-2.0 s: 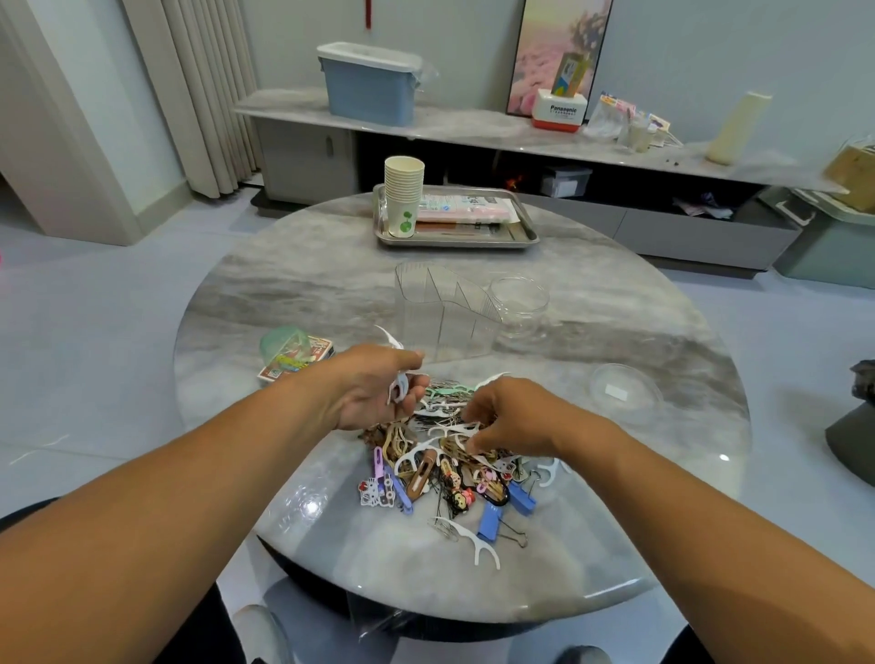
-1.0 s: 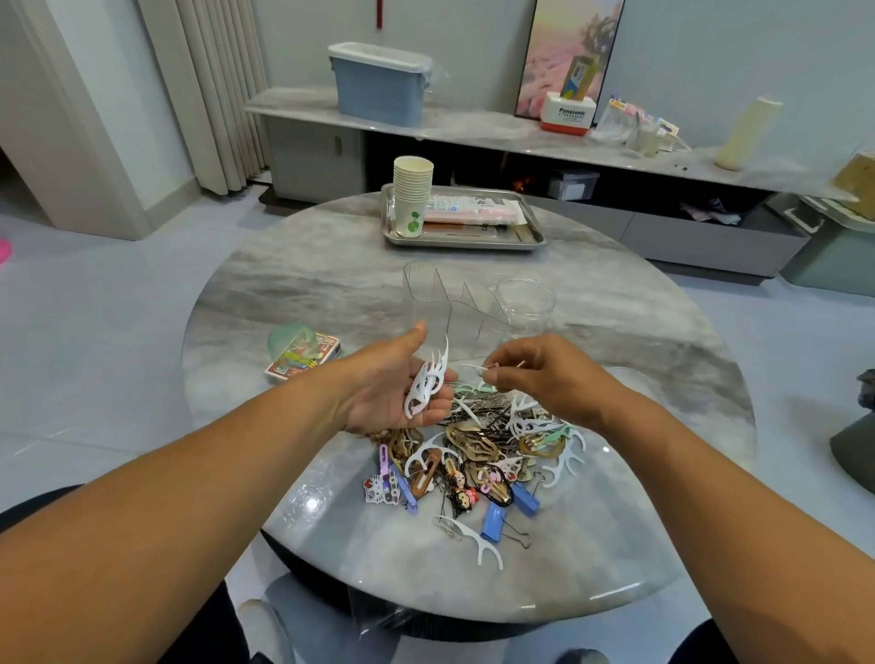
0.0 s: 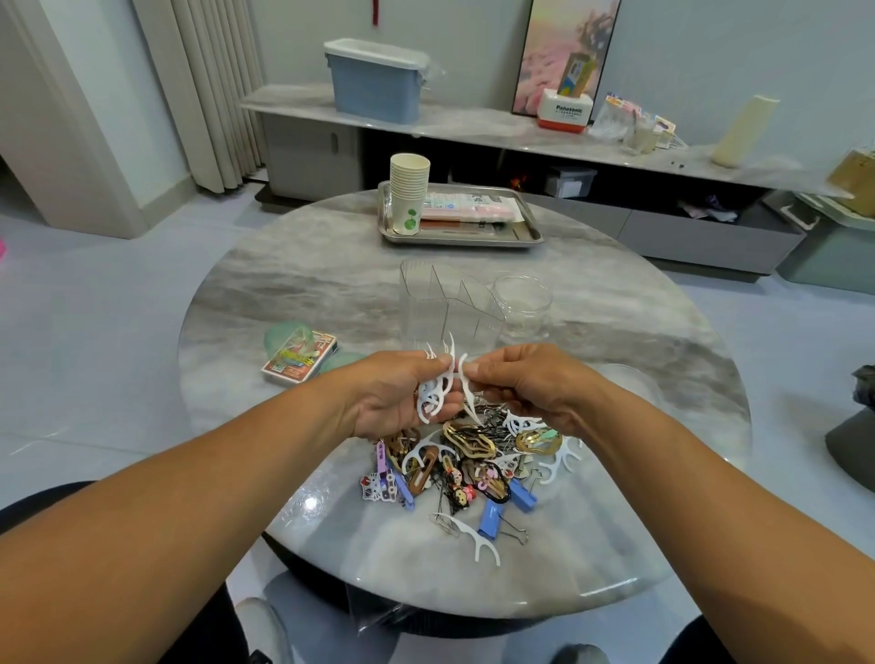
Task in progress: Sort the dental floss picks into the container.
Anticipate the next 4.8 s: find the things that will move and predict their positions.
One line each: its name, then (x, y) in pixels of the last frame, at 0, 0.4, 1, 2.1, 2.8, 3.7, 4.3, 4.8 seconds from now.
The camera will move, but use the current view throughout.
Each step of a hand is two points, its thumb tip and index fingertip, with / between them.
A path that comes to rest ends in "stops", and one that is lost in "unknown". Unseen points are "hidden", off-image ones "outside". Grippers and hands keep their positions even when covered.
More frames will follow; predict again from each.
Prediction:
bunch of white floss picks: (436, 383) (433, 378) (395, 363) (400, 361) (423, 371) (441, 358) (447, 358) (449, 360)
left hand: (453, 360)/(466, 375) (429, 313)/(470, 377) (401, 321)/(425, 353) (392, 305)/(429, 351) (414, 307)/(459, 362) (464, 408)/(470, 394) (471, 397)/(477, 387) (479, 409)/(485, 394)
right hand: (464, 374)/(470, 377) (446, 382)/(441, 373) (461, 418)/(473, 417) (448, 408)/(426, 395) (448, 352)/(448, 339) (427, 369)/(435, 372) (441, 365)/(443, 353) (433, 356)/(419, 355)

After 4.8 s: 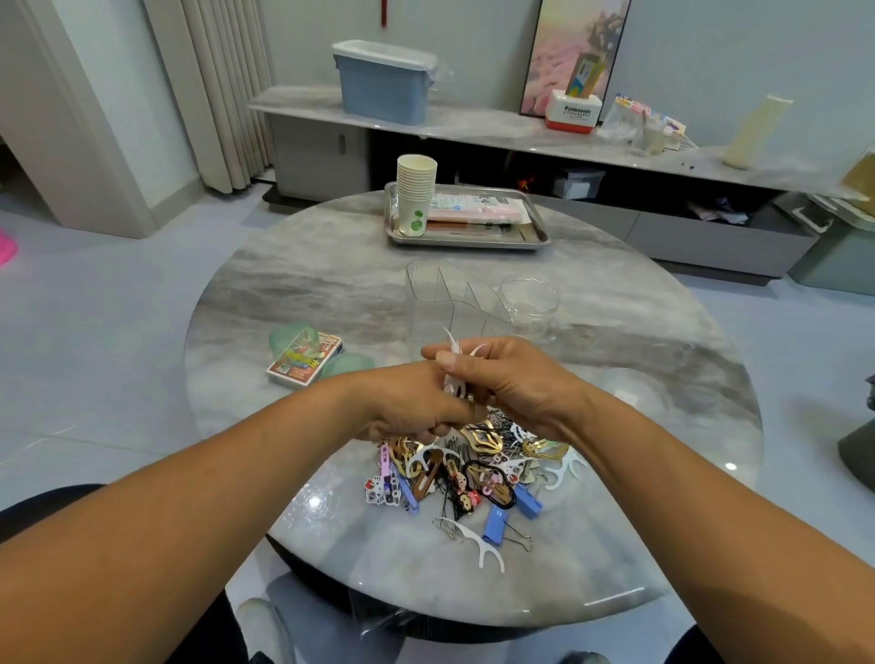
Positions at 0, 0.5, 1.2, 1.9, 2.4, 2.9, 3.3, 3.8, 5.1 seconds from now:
translucent green container: (350, 364) (350, 364) (354, 387) (429, 351) (419, 356) (426, 352) (424, 346) (412, 333) (349, 367)
bunch of white floss picks: (455, 364) (450, 356) (467, 340) (462, 318) (465, 325) (449, 341) (430, 348) (419, 339) (353, 360)
left hand: (486, 414)/(491, 398) (472, 409)/(458, 358) (376, 409)/(360, 347) (457, 380)/(441, 319) (445, 397)/(441, 327) (466, 394)/(454, 327) (462, 378)/(445, 320) (441, 367)/(415, 301) (420, 402)/(419, 373)
right hand: (439, 361)/(425, 359) (437, 342)/(432, 357) (480, 316)/(470, 325) (485, 290)/(472, 292) (484, 298)/(472, 303) (463, 314)/(448, 321) (436, 336)/(446, 311) (475, 323)/(471, 314) (509, 387)/(497, 382)

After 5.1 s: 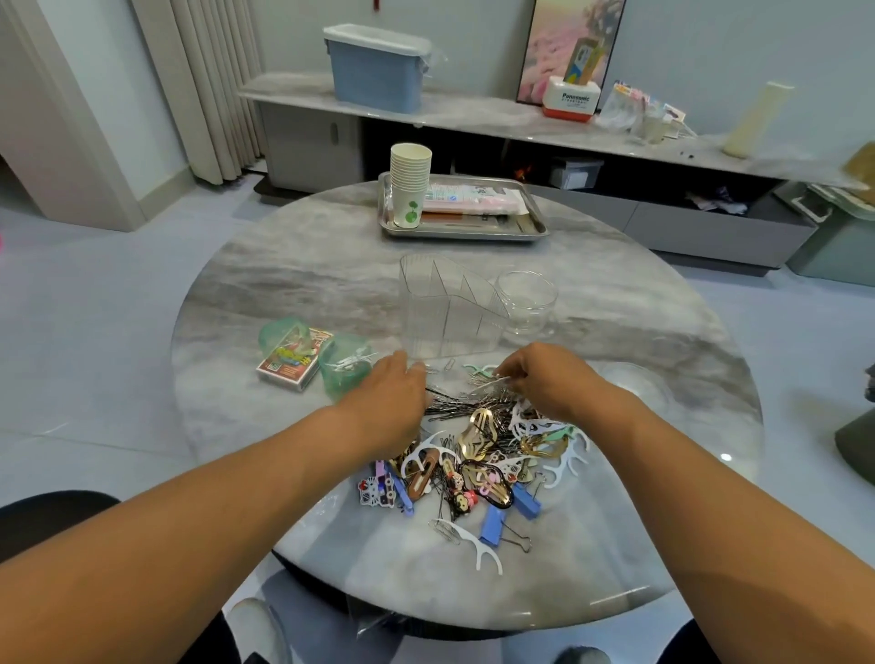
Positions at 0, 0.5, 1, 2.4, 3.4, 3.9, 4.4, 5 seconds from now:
gold oval hair clip: hidden hidden hidden (519, 398) (608, 426) hidden hidden (615, 430)
bunch of white and green floss picks: hidden hidden hidden (499, 370) (464, 342) (483, 357) (460, 372) (467, 373)
left hand: (416, 399)/(415, 369) (480, 438)/(488, 401) (472, 445)/(465, 391) (492, 404)/(493, 391) (458, 348)/(454, 358) (488, 378)/(476, 381) (458, 379)/(460, 385) (462, 386)/(471, 384)
right hand: (507, 383)/(495, 378) (548, 406)/(510, 395) (546, 473)/(551, 431) (522, 389)/(513, 396) (601, 405)/(591, 395) (486, 397)/(489, 394) (513, 442)/(506, 390) (526, 377)/(534, 376)

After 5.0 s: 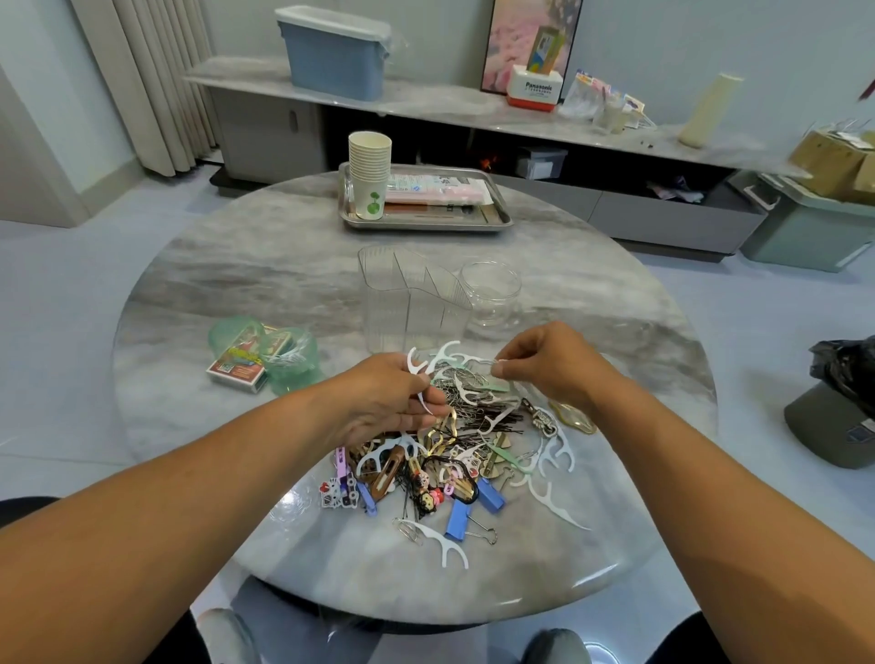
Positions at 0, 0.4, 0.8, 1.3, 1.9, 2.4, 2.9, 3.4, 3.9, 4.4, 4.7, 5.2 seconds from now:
bunch of white and green floss picks: (428, 367) (432, 365) (458, 378) (441, 371) (417, 347) (409, 342) (394, 336) (378, 338) (386, 341) (395, 347) (415, 366) (417, 338)
left hand: (424, 381)/(433, 378) (437, 377)/(441, 377) (456, 381)/(472, 388) (447, 380)/(459, 385) (412, 367)/(428, 364) (419, 357)/(423, 360) (402, 359)/(411, 351) (383, 359)/(392, 353) (390, 361)/(397, 355) (411, 387)/(413, 365) (438, 376)/(442, 379) (433, 343)/(435, 354)
right hand: (488, 369)/(496, 368) (492, 350)/(505, 358) (457, 358)/(465, 357) (462, 355)/(457, 342) (495, 419)/(473, 371) (453, 402)/(466, 385) (442, 362)/(429, 353) (425, 405)/(421, 387) (436, 399)/(430, 380) (440, 356)/(435, 355) (425, 374)/(418, 356) (435, 312)/(424, 305)

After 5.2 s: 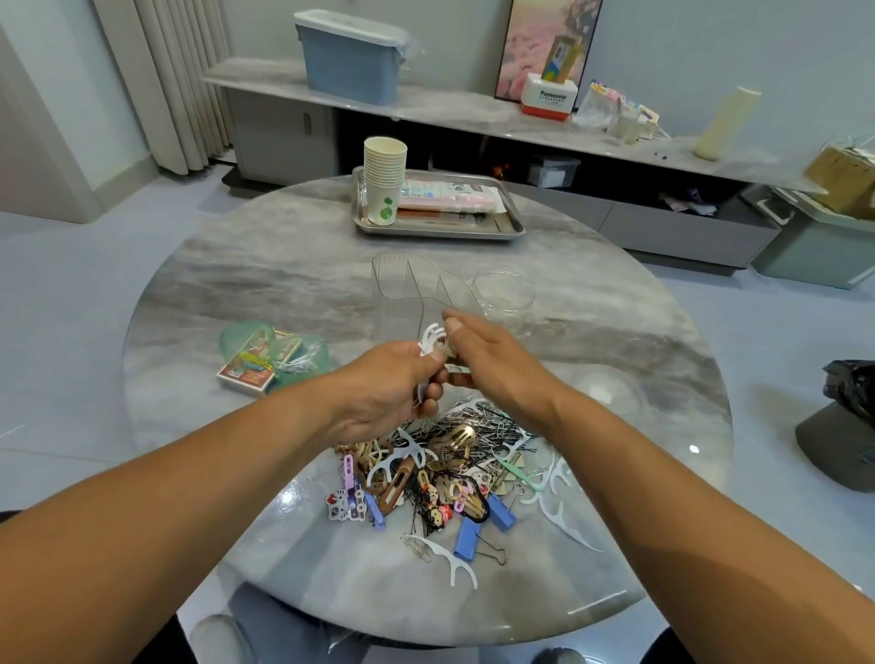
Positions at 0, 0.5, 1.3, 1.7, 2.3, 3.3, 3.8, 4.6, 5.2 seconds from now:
translucent green container: (302, 361) (302, 361) (302, 361) (302, 361) (302, 361) (302, 361) (302, 361) (311, 374) (362, 348)
bunch of white floss picks: (305, 357) (305, 357) (305, 357) (305, 357) (305, 357) (305, 357) (305, 357) (339, 355) (368, 352)
bunch of white and green floss picks: (431, 349) (441, 380) (430, 362) (401, 332) (404, 318) (408, 351) (403, 343) (420, 323) (417, 322)
left hand: (446, 354)/(448, 366) (462, 392)/(455, 398) (456, 355)/(458, 374) (419, 316)/(441, 332) (424, 316)/(441, 329) (423, 322)/(424, 332) (387, 309)/(403, 320) (340, 391)/(300, 308) (364, 378)/(369, 316)
right hand: (450, 323)/(438, 315) (456, 345)/(424, 327) (445, 322)/(416, 335) (426, 330)/(438, 327) (418, 348)/(402, 358) (417, 359)/(407, 381) (421, 341)/(413, 335) (448, 325)/(449, 319) (448, 323)/(449, 319)

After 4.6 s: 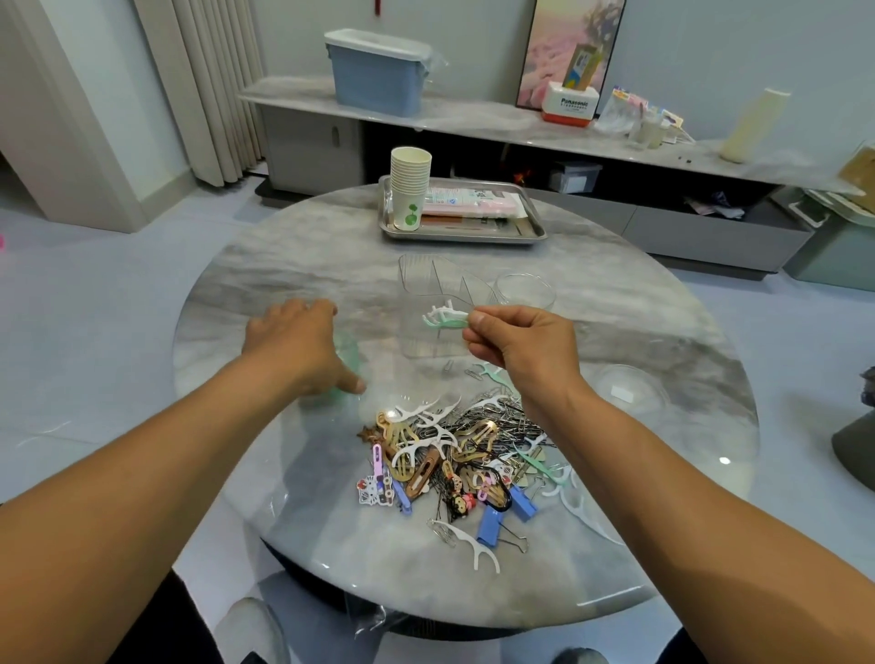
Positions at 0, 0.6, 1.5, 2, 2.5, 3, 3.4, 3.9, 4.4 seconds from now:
translucent green container: (343, 367) (392, 342) (406, 339) (382, 364) (374, 362) (365, 358) stops
bunch of white floss picks: (371, 349) (396, 347) hidden hidden hidden hidden hidden hidden hidden
bunch of white and green floss picks: (446, 318) (443, 316) (411, 336) (386, 359) (380, 358) (373, 358) stops
white floss pick: hidden hidden hidden hidden (429, 421) (454, 407) (445, 409) (462, 393) (497, 396)
left hand: (369, 384)/(332, 307) (391, 371)/(397, 313) (434, 367)/(404, 312) (401, 393)/(378, 337) (397, 323)/(414, 289) (425, 419)/(439, 366) (426, 444)/(435, 396) (421, 429)/(425, 417) (439, 397)/(435, 399)
right hand: (472, 321)/(473, 316) (472, 319)/(472, 316) (462, 304)/(453, 303) (428, 439)/(414, 388) (429, 434)/(419, 409) (449, 407)/(452, 408) (463, 407)/(465, 406) (481, 391)/(483, 391) (498, 368)/(499, 374)

